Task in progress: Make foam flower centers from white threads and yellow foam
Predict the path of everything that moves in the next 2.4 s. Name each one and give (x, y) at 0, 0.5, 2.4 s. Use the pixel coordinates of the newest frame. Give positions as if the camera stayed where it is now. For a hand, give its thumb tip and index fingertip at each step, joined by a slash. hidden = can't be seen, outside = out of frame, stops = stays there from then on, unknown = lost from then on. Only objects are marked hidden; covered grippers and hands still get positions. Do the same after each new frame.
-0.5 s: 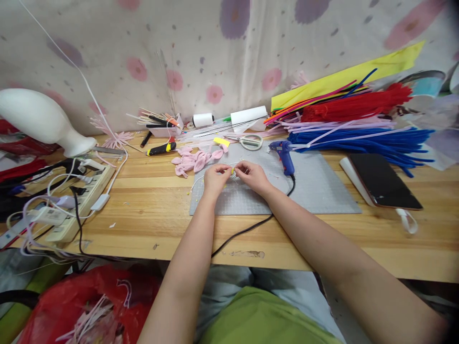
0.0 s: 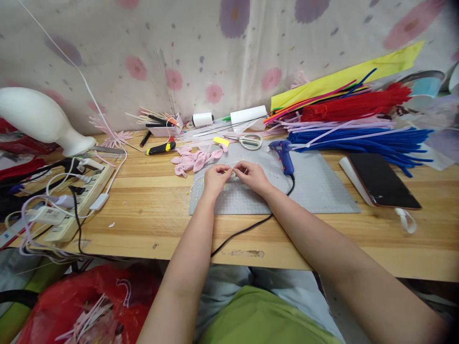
white threads with yellow foam strip: (232, 170) (232, 171) (211, 164)
left hand: (232, 170)/(232, 170) (234, 168)/(232, 169) (214, 159)/(211, 162)
right hand: (235, 171)/(233, 172) (234, 171)/(233, 173) (233, 136)/(240, 135)

